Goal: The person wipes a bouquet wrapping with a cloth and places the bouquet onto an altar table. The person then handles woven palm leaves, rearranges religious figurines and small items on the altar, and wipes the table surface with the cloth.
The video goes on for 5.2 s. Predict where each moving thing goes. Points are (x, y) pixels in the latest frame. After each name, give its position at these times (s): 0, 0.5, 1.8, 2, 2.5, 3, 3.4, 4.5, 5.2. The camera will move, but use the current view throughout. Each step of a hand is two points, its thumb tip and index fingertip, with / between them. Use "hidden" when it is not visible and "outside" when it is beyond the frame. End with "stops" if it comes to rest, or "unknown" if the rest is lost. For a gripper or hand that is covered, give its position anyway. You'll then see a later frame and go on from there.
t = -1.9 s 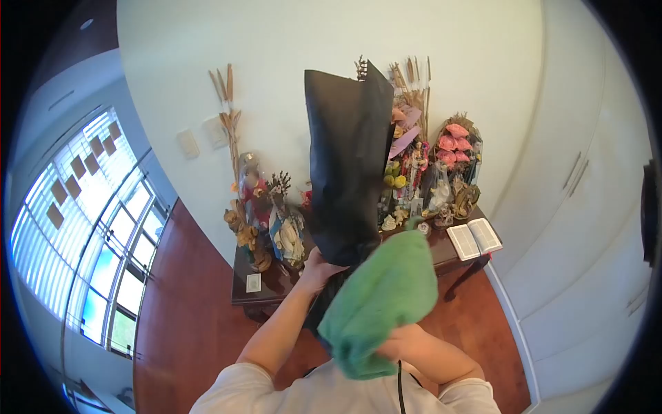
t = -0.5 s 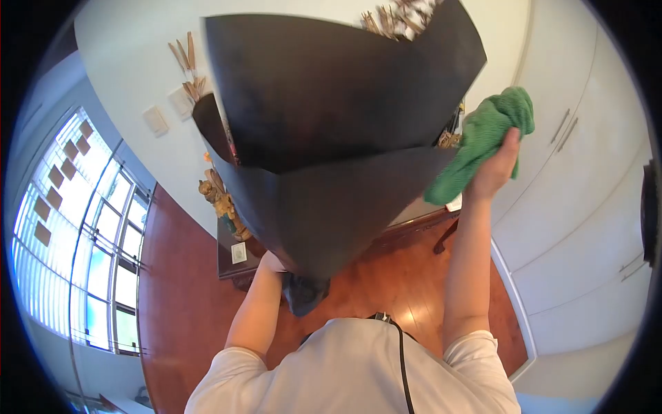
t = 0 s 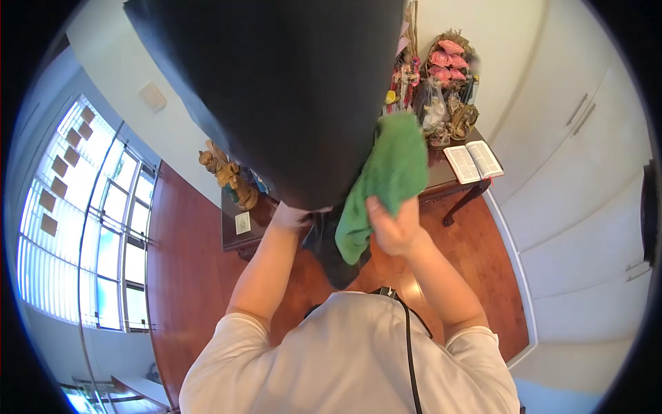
black-wrapped bouquet of red roses: (300, 114) (229, 127) (468, 156) (470, 159) (487, 171) (490, 160) (499, 162) (526, 151) (527, 169)
green cloth: (388, 176) (401, 225) (384, 206) (385, 209) (350, 178) (376, 207) (345, 237) (386, 201) (338, 251)
left hand: (328, 201)/(322, 161) (262, 183)/(295, 138) (387, 200)/(395, 173) (389, 209)/(399, 193) (344, 163)/(345, 154) (393, 250)/(394, 233) (354, 218)/(352, 204) (385, 221)/(386, 178) (347, 234)/(356, 216)
right hand: (365, 208)/(365, 170) (414, 219)/(402, 196) (414, 223)/(417, 190) (419, 227)/(418, 185) (428, 230)/(436, 184) (480, 194)/(444, 168) (481, 190)/(459, 162) (469, 186)/(462, 161) (499, 171)/(498, 150)

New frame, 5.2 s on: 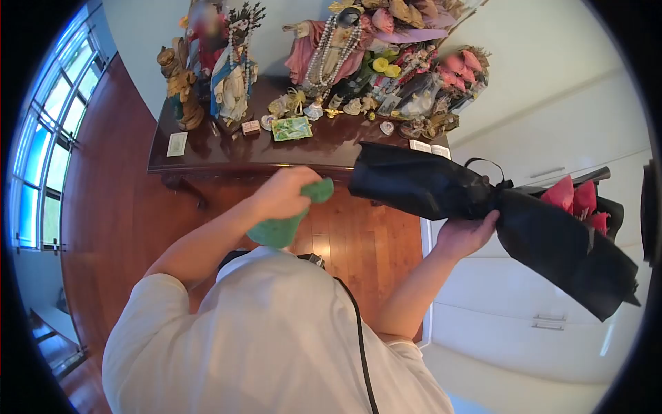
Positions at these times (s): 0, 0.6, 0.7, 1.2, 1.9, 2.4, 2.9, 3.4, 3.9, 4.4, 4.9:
black-wrapped bouquet of red roses: (517, 219) (515, 216) (516, 220) (513, 221) (509, 201) (525, 206) (514, 212) (512, 210) (490, 164) (422, 99) (365, 53)
green cloth: (290, 215) (329, 184) (304, 210) (361, 169) (338, 188) (396, 226) (407, 202) (354, 192) (335, 162) (402, 204) (493, 180)
left hand: (305, 200)/(322, 182) (332, 204)/(356, 182) (314, 198)/(333, 178) (349, 184)/(374, 141) (344, 172)/(357, 144) (385, 229)/(418, 214) (405, 210)/(435, 178) (362, 187)/(375, 165) (395, 215)/(425, 138) (363, 182)/(371, 135) (339, 190)/(360, 145)
right hand: (496, 209)/(497, 187) (490, 209)/(495, 189) (490, 218)/(492, 190) (497, 252)/(489, 199) (485, 236)/(471, 177) (483, 256)/(499, 170) (491, 218)/(489, 207) (484, 255)/(491, 189) (422, 200)/(435, 162) (396, 190)/(426, 145) (521, 189)/(545, 188)

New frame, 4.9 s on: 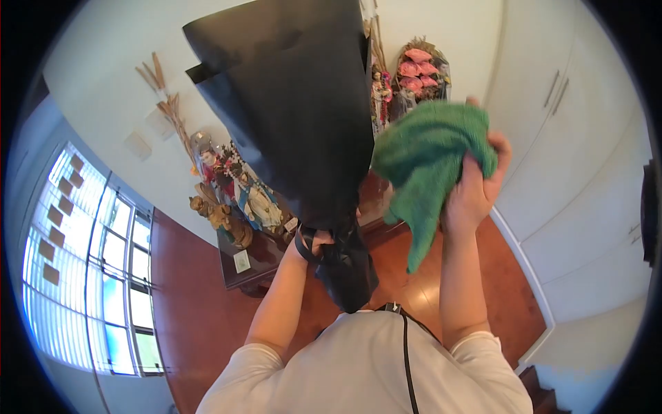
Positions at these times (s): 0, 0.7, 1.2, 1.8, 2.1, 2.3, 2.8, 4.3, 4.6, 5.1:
black-wrapped bouquet of red roses: (305, 140) (257, 156) (260, 161) (274, 145) (250, 164) (228, 165) (178, 214) (110, 324) (107, 298) (103, 289)
green cloth: (429, 166) (330, 216) (397, 208) (379, 157) (427, 169) (386, 211) (386, 277) (284, 208) (291, 212) (281, 169)
left hand: (345, 244)/(351, 202) (301, 213)/(310, 182) (302, 227)/(317, 178) (327, 236)/(335, 203) (310, 242)/(317, 198) (298, 233)/(302, 182) (234, 260)/(222, 185) (127, 322)/(115, 314) (125, 301)/(111, 292) (125, 295)/(112, 288)
right hand: (462, 150)/(485, 127) (337, 240)/(332, 206) (406, 194)/(399, 163) (396, 105)/(403, 66) (477, 119)/(462, 111) (376, 183)/(389, 147) (384, 267)/(369, 244) (285, 185)/(275, 172) (284, 180)/(284, 172) (282, 173)/(288, 165)

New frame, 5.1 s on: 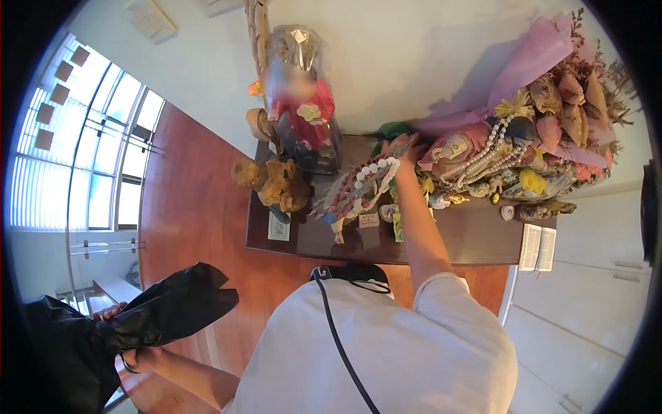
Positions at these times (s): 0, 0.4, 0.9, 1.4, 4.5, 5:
black-wrapped bouquet of red roses: (93, 336) (105, 338) (106, 344) hidden hidden hidden
green cloth: (391, 135) (377, 137) (375, 137) (357, 146) (382, 142) (377, 148)
right hand: (391, 142)/(403, 134) (383, 146)/(391, 137) (383, 145)/(388, 132) (373, 151)/(372, 131) (388, 142)/(410, 136) (393, 143)/(402, 135)

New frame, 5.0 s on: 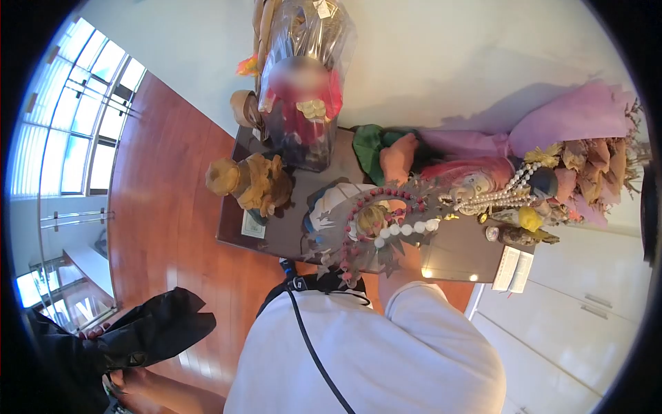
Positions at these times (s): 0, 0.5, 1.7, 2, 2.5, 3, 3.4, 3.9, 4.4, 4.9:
black-wrapped bouquet of red roses: hidden (95, 364) (98, 332) (101, 322) (85, 219) (94, 179) (92, 157) (59, 198) hidden (109, 413)
green cloth: (372, 148) (358, 136) (371, 168) (371, 168) (371, 168) (371, 168) (371, 168) (371, 168) (371, 168) (377, 180)
right hand: (391, 146)/(402, 139) (379, 143)/(374, 128) (394, 227)/(399, 215) (385, 231)/(394, 221) (380, 251)/(391, 248) (373, 282)/(388, 279) (370, 305)/(387, 303) (388, 293)/(404, 287) (412, 302)/(420, 296) (391, 228)/(405, 202)

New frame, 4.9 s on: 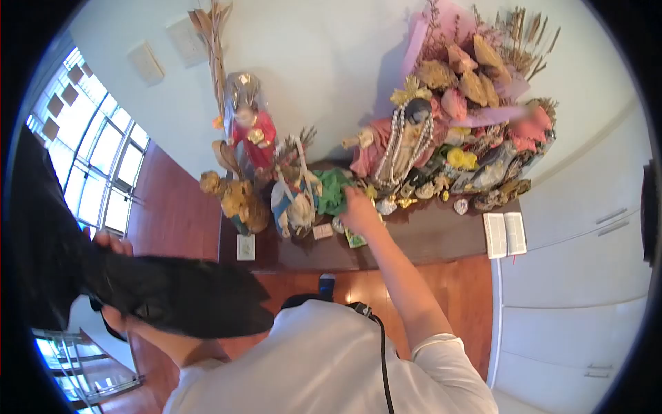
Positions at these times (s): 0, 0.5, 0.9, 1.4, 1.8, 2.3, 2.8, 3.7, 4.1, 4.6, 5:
black-wrapped bouquet of red roses: (93, 274) (101, 265) (69, 272) (85, 311) (56, 298) hidden outside (361, 16) (354, 35) (348, 52) (347, 58)
green cloth: (333, 191) (334, 185) (347, 185) (382, 195) (430, 208) (425, 232) (426, 231) hidden hidden (426, 232) (426, 233)
left hand: (112, 311)/(88, 232) (121, 289)/(97, 232) (134, 304)/(92, 243) (153, 323)/(99, 274) (144, 329)/(90, 261) (263, 58)/(178, 15) outside (369, 74)/(334, 58) (368, 96)/(335, 80) (364, 102)/(350, 86) (372, 110)/(357, 94)
right hand: (343, 212)/(346, 188) (348, 195)/(346, 182) (369, 198)/(367, 186) (407, 211)/(406, 191) (454, 207)/(451, 187) (429, 241)/(435, 224) (425, 248)/(437, 228) unknown

